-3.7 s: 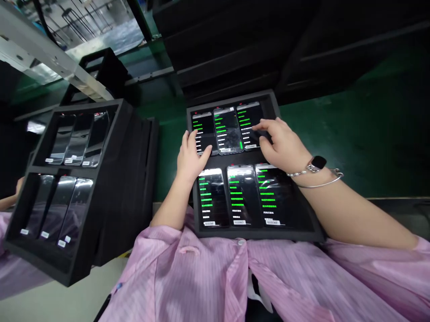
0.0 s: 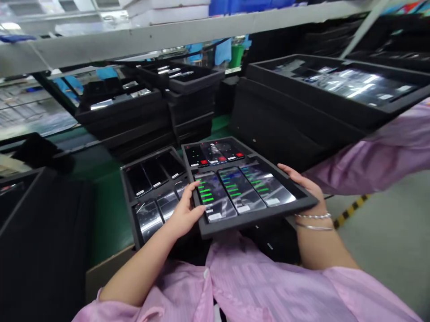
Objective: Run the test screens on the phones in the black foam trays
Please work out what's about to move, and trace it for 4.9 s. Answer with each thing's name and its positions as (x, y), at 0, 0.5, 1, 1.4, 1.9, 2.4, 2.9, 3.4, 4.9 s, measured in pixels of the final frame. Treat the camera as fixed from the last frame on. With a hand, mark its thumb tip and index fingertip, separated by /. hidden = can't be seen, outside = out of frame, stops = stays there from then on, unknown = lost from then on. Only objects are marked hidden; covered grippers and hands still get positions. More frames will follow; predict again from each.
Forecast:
black foam tray of six phones: (228, 168) (234, 160) (231, 166) stops
left hand: (207, 205)/(201, 181) (219, 203)/(219, 187) (165, 208)/(163, 196) (167, 217)/(166, 196) (190, 208)/(192, 193) (166, 185)/(165, 174) (148, 181)/(144, 170) (158, 175)/(159, 169) (158, 240)/(154, 230)

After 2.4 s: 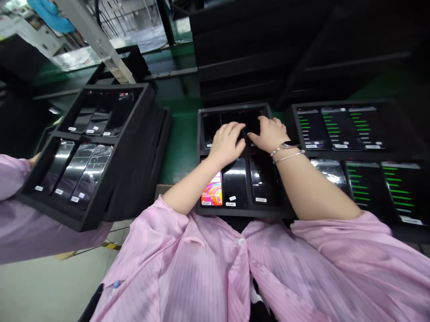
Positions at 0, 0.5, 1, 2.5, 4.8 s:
left hand: (241, 141)/(243, 127) (216, 127)/(216, 113) (232, 125)/(234, 118) (211, 188)/(209, 178) (234, 187)/(227, 165)
right hand: (248, 135)/(259, 120) (243, 133)/(255, 120) (244, 132)/(257, 118) (239, 195)/(243, 183) unknown

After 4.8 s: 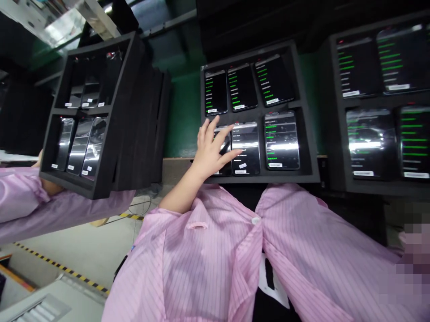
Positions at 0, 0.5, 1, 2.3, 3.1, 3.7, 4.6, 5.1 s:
left hand: (240, 152)/(232, 129) (210, 167)/(203, 144) (208, 169)/(205, 154) (199, 81)/(188, 56) (218, 155)/(211, 136) (212, 101)/(196, 76) (221, 162)/(212, 145) (220, 162)/(211, 143)

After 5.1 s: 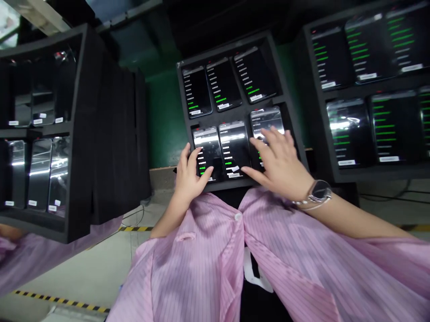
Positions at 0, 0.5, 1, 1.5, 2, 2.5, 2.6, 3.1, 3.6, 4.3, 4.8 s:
smartphone with white label: (209, 155) (209, 155) (209, 155) (209, 155) (209, 155) (209, 155) (209, 155) (209, 155) (209, 155) (209, 155) (206, 180)
left hand: (212, 168)/(200, 150) (201, 101)/(185, 82) (196, 101)/(186, 90) (196, 101)/(185, 83) (215, 166)/(206, 143) (220, 181)/(217, 162) (220, 181)/(217, 162) (208, 124)/(194, 94) (205, 111)/(200, 103) (209, 132)/(201, 132) (189, 185)/(180, 159)
right hand: (242, 168)/(247, 140) (245, 99)/(247, 74) (233, 91)/(240, 70) (234, 92)/(233, 62) (254, 175)/(251, 154) (268, 172)/(284, 133) (283, 165)/(306, 127) (282, 113)/(283, 82) (244, 96)/(234, 90) (258, 123)/(257, 112) (264, 116)/(257, 115)

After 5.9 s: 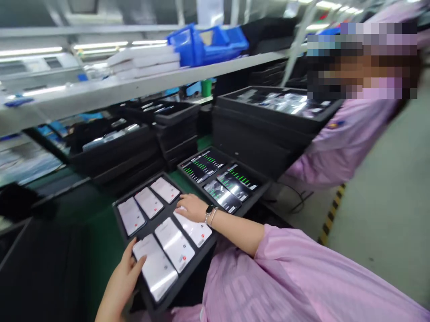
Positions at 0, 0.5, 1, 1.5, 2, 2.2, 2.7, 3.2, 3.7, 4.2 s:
smartphone with white label: (155, 265) (151, 284) stops
left hand: (144, 251)/(137, 240) (119, 236)/(112, 224) (132, 240)/(131, 240) (136, 249)/(131, 240) (125, 256)/(128, 246) (126, 255)/(127, 247) (124, 255)/(125, 247) (126, 254)/(127, 246) (125, 252)/(125, 246) (124, 249)/(126, 244)
right hand: (173, 213)/(177, 210) (175, 214)/(180, 211) (183, 216)/(185, 216) unknown

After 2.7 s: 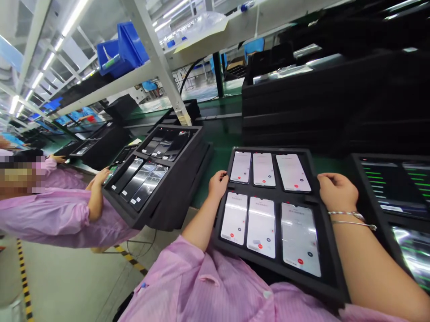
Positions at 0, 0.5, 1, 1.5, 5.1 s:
right hand: (319, 178)/(318, 178) (320, 180)/(320, 179) (320, 172)/(321, 176) (324, 171)/(325, 173) (307, 203)/(296, 201)

